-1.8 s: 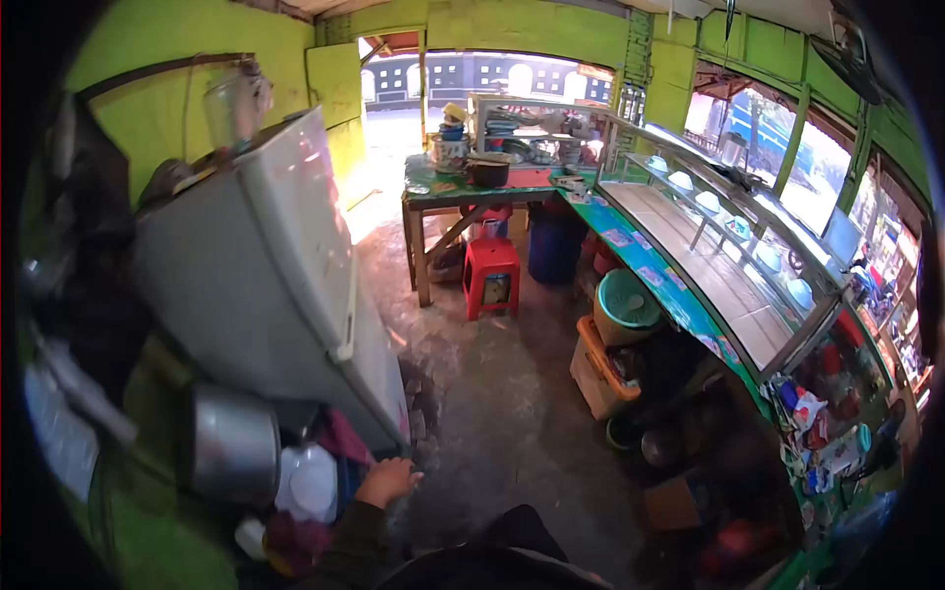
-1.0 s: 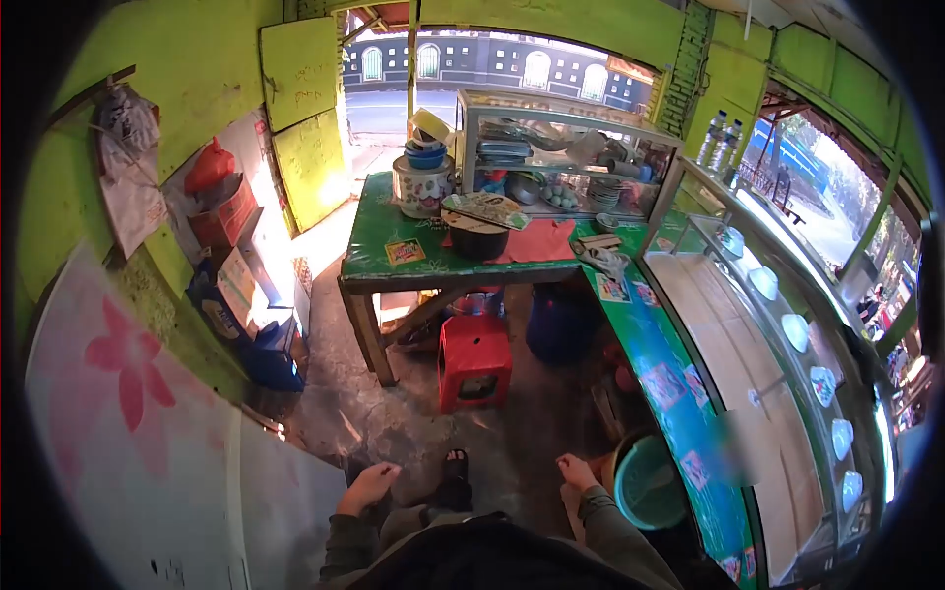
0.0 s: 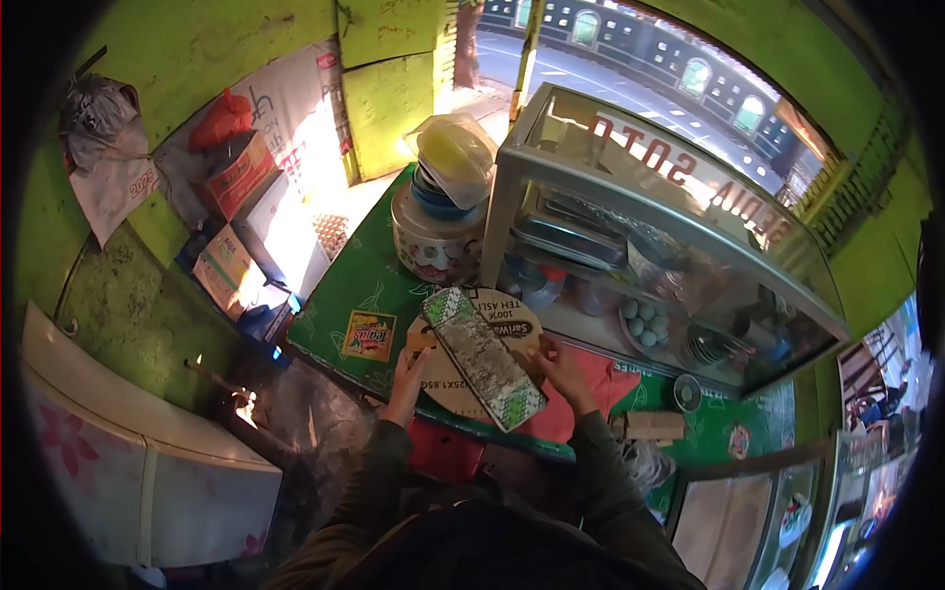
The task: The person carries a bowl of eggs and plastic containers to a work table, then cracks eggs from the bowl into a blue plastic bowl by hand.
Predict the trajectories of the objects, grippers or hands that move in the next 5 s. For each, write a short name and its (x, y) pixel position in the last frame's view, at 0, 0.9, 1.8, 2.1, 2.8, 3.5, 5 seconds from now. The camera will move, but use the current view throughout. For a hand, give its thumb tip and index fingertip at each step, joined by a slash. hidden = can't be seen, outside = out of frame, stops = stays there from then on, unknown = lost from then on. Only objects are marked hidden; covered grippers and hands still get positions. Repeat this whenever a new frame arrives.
round cardboard cover topped with a patterned slab: (480, 354) (602, 422) (582, 389) stops
clear square plastic container: (453, 156) (453, 156) (453, 156) (453, 156) (472, 165) (463, 149) (360, 295)
yellow plastic container: (453, 149) (453, 149) (453, 149) (453, 149) (463, 163) (456, 149) (356, 297)
stacked pale bowls with a metal tin: (432, 178) (432, 178) (432, 178) (432, 178) (448, 192) (441, 180) hidden
left hand: (424, 350)/(420, 343) (562, 417)/(555, 401) (377, 226)/(394, 233) (382, 152)/(402, 163) (435, 154)/(449, 162) (429, 143)/(443, 146) (322, 282)/(348, 292)
right hand: (533, 351)/(543, 335) (630, 436)/(638, 415) (611, 362)/(623, 358) (465, 244)/(460, 238) (486, 191)/(497, 192) (480, 176)/(492, 179) (383, 320)/(394, 313)

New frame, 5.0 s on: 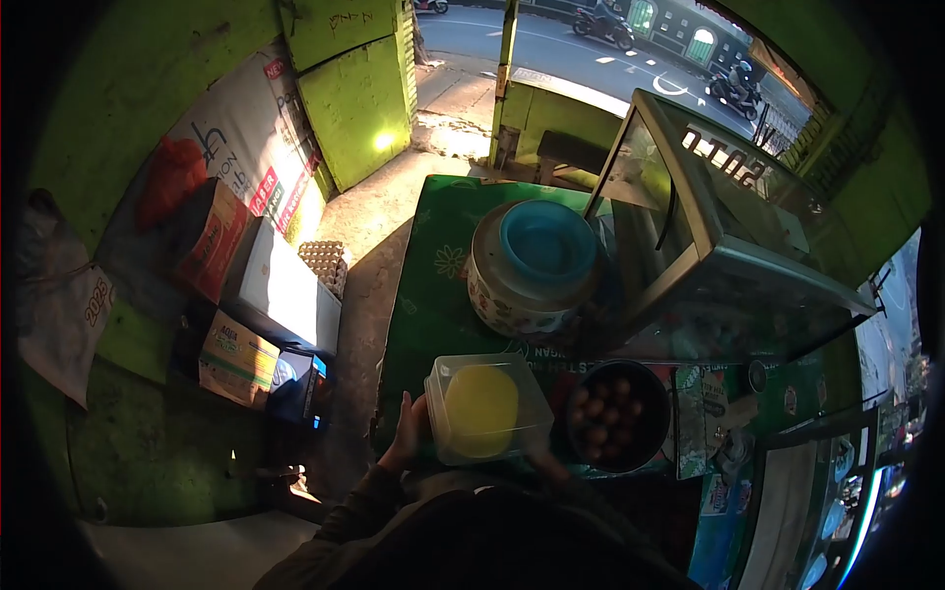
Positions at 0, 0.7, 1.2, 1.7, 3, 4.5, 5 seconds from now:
clear square plastic container: (489, 407) (493, 411) (499, 396) (527, 356) stops
yellow plastic container: (481, 409) (475, 412) (488, 395) (510, 364) stops
blue plastic bowl: hidden hidden hidden (476, 446) (480, 416) stops
stacked pale bowls with a metal tin: hidden hidden (472, 449) (483, 409) (405, 405) (587, 192) (579, 211)
green plastic bowl: hidden hidden hidden hidden (472, 437) (565, 234) (556, 247)
left hand: (412, 392)/(445, 389) (430, 390)/(454, 389) (430, 390)/(452, 391) (442, 414)/(440, 398) (364, 411)/(362, 403) (521, 216)/(520, 212) (514, 219)/(512, 215)
right hand: (499, 408)/(503, 390) (503, 418)/(502, 402) (501, 426)/(497, 411) (514, 411)/(502, 407) (482, 466)/(472, 455) (587, 231)/(610, 214) (592, 282)/(603, 270)

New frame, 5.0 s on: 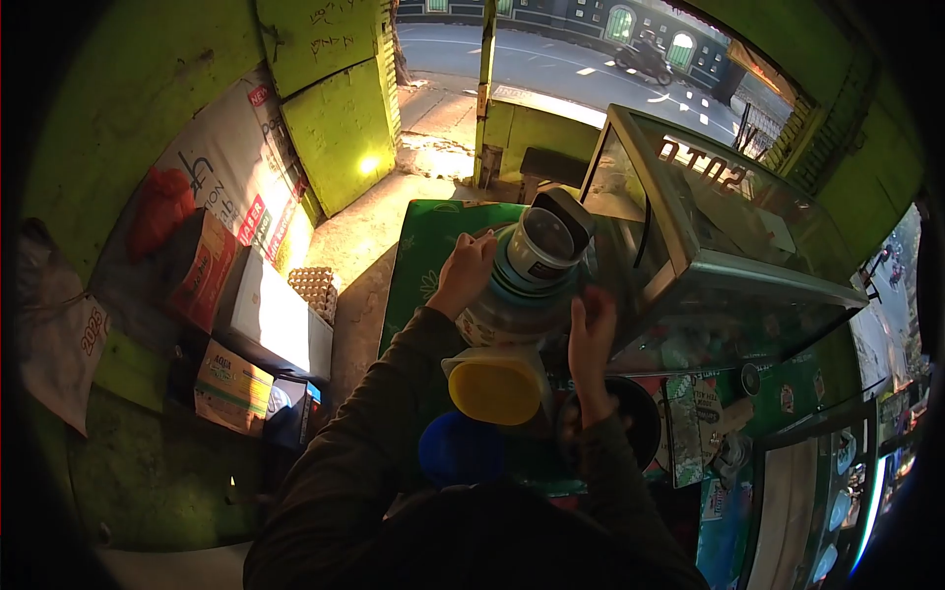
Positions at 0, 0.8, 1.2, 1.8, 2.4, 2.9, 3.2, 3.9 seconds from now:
yellow plastic container: (495, 389) (477, 385) (566, 218) (569, 220) (574, 198) (573, 218) (550, 226) (562, 237)
left hand: (492, 244)/(491, 239) (422, 395)/(437, 401) (434, 405)/(439, 411) (443, 424)/(441, 424) (418, 339)/(424, 337) (436, 373)/(439, 370) (442, 381)/(444, 377) (441, 420)/(437, 418)
right hand: (572, 303)/(583, 290) (534, 407)/(528, 394) (599, 255)/(586, 229) (586, 261)/(569, 251) (569, 204)/(608, 176) (553, 231)/(589, 188) (523, 243)/(567, 198) (562, 295)/(588, 269)

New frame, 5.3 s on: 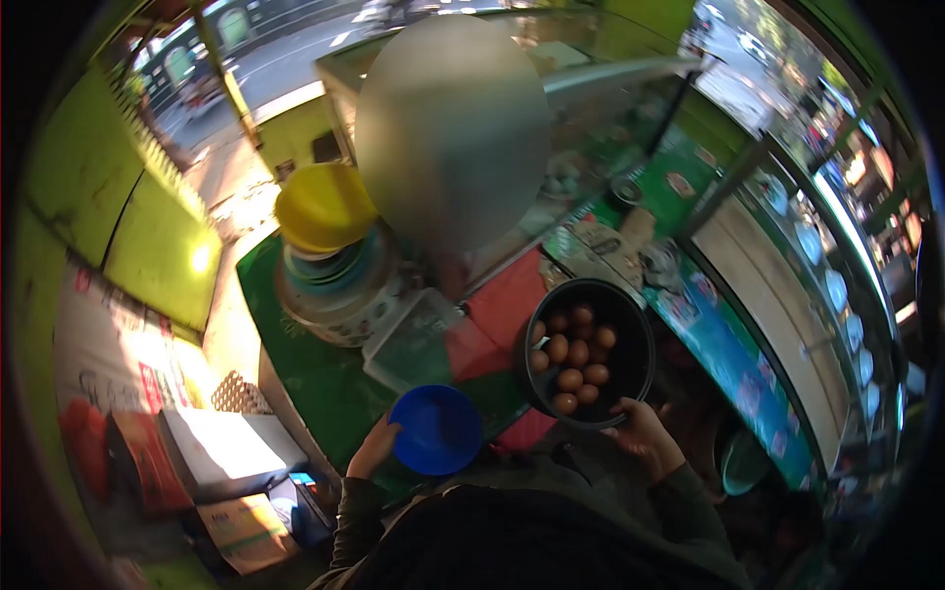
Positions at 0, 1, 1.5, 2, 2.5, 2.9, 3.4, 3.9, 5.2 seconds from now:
dark metal pot of eggs: (586, 354) (719, 571) (752, 588) outside hidden hidden (819, 575) stops
blue plastic bowl: (436, 429) (678, 515) (752, 530) (780, 555) (788, 569) (806, 562) (822, 552) (830, 558) hidden
left hand: (399, 428)/(406, 410) (672, 499)/(679, 492) (761, 510)/(759, 511) (790, 542)/(787, 544) (797, 555)/(794, 555) (810, 550)/(808, 551) (826, 540)/(823, 540) (836, 545)/(834, 543) outside
right hand: (617, 405)/(609, 402) outside outside outside unknown

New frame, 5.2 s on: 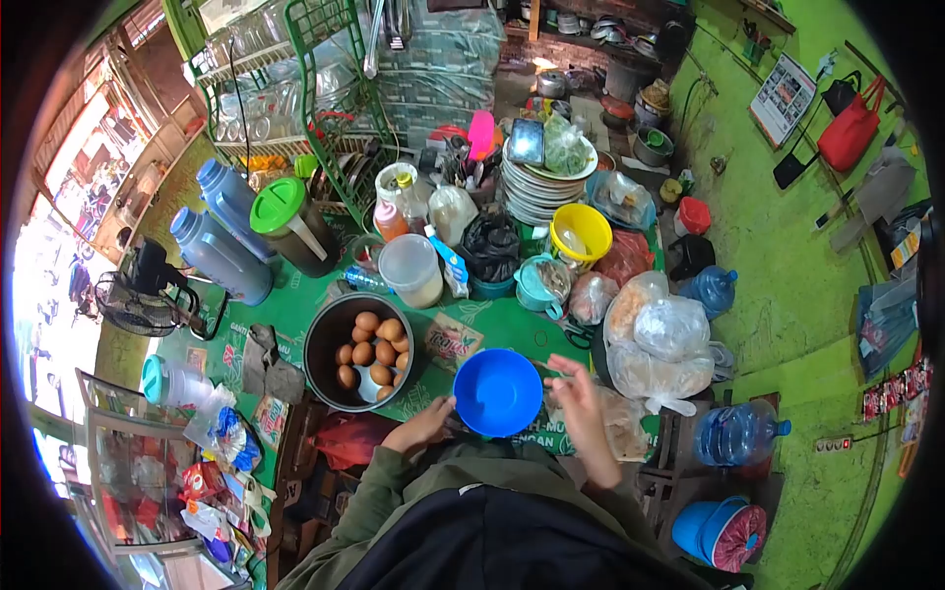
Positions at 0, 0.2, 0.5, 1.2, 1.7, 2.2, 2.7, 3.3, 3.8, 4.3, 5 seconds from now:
blue plastic bowl: (498, 392) (497, 390) (497, 390) (494, 385) (474, 374) (474, 374) (474, 374) (474, 374) (497, 384) (494, 383) (479, 369)
left hand: (453, 401)/(453, 398) (441, 415)/(442, 411) (409, 398)/(420, 393) (293, 317)/(300, 313) unknown
right hand: (563, 401)/(565, 380) (665, 584)/(639, 585) unknown

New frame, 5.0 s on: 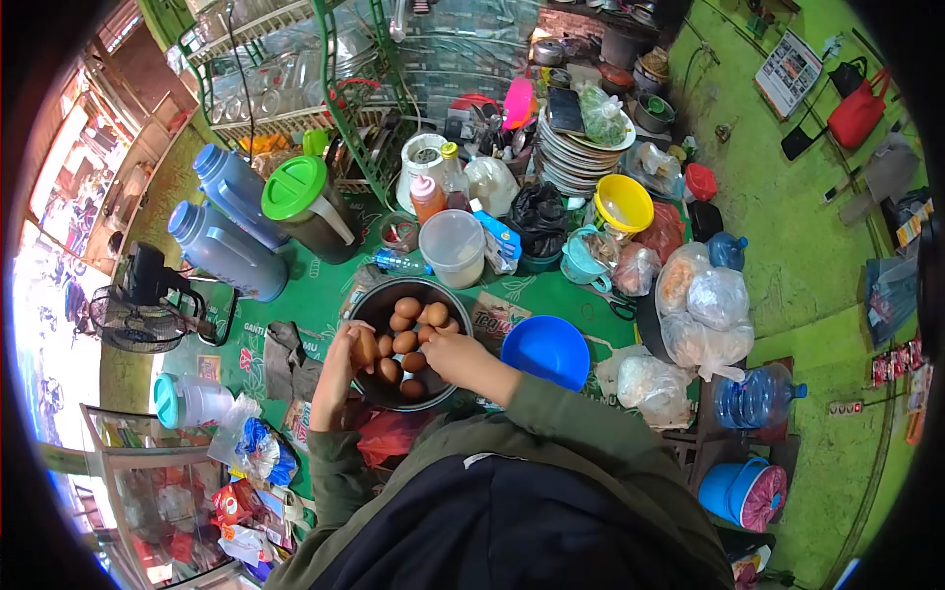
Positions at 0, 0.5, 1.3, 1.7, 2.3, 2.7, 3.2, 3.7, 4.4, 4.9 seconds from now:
brown egg: (363, 348) (366, 360) (542, 356) (541, 360) (541, 357) (529, 358) (534, 357) (538, 364) (537, 355) (537, 354)
brown egg: hidden hidden (572, 358) (564, 360) (566, 355) (571, 356) (559, 352) (557, 355) (555, 347) (555, 346)
left hand: (353, 331)/(374, 330) (349, 345)/(369, 338) (529, 340)/(549, 355) (532, 344)/(548, 358) (532, 341)/(549, 353) (528, 339)/(541, 346) (555, 365)/(546, 346) (550, 370)/(542, 349) (550, 361)/(541, 341) (550, 360)/(542, 342)
right hand: (445, 369)/(434, 354) (434, 381)/(431, 368) (555, 369)/(578, 345) (552, 370)/(577, 348) (555, 362)/(572, 341) (585, 342)/(569, 343) (561, 358)/(561, 341) (556, 370)/(558, 343) (555, 361)/(555, 333) (555, 361)/(557, 334)

